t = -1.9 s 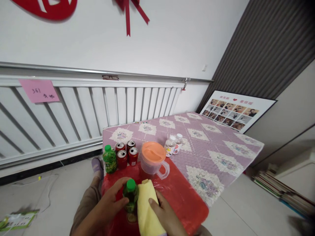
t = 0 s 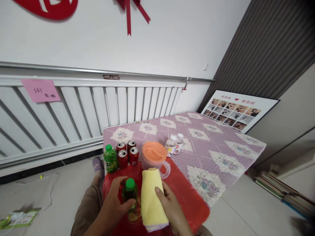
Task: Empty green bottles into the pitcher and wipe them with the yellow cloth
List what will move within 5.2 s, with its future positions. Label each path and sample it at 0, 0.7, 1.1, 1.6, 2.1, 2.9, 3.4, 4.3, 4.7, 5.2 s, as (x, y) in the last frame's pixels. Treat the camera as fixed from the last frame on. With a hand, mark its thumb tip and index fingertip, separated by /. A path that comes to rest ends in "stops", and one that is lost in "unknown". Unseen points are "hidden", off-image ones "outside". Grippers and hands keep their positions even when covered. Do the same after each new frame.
rolled yellow cloth: (153, 199) (147, 209) (146, 200) (146, 212) (145, 201) (149, 198) (145, 210) (147, 204) (147, 211) (146, 202)
left hand: (129, 197)/(127, 178) (125, 198)/(130, 178) (129, 197)/(129, 181) (125, 199)/(130, 178) (129, 196)/(130, 181) (129, 198)/(129, 180) (124, 201)/(132, 179) (126, 199)/(130, 180) (127, 199)/(131, 176) (130, 200)/(134, 182)
right hand: (155, 185)/(153, 178) (147, 195)/(146, 189) (149, 185)/(146, 176) (147, 199)/(145, 190) (148, 186)/(146, 176) (153, 183)/(150, 176) (146, 196)/(142, 193) (148, 190)/(145, 185) (148, 199)/(146, 191) (149, 187)/(147, 178)

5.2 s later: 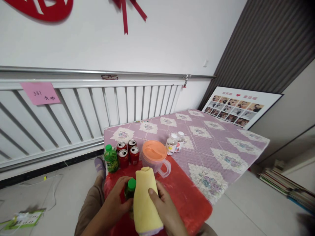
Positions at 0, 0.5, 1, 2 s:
rolled yellow cloth: (146, 201) (146, 212) (147, 201) (148, 202)
left hand: (130, 199)/(135, 181) (123, 202)/(134, 179) (132, 198)/(131, 182) (124, 203)/(133, 179)
right hand: (150, 186)/(147, 177) (147, 200)/(144, 194) (150, 186)/(147, 176) (150, 186)/(146, 178)

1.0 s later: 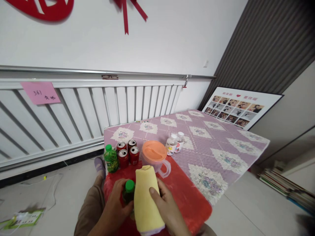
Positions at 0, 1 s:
left hand: (132, 198)/(131, 182) (124, 203)/(133, 179)

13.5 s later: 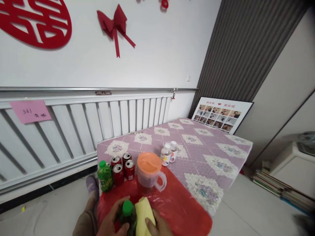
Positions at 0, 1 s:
rolled yellow cloth: (144, 220) (143, 230)
right hand: (146, 215)/(145, 208) (143, 221)/(141, 213)

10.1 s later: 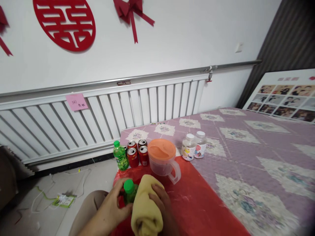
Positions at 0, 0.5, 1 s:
rolled yellow cloth: (147, 206) (140, 208) (147, 209)
right hand: (146, 214)/(151, 197) (145, 222)/(143, 210) (146, 215)/(150, 199)

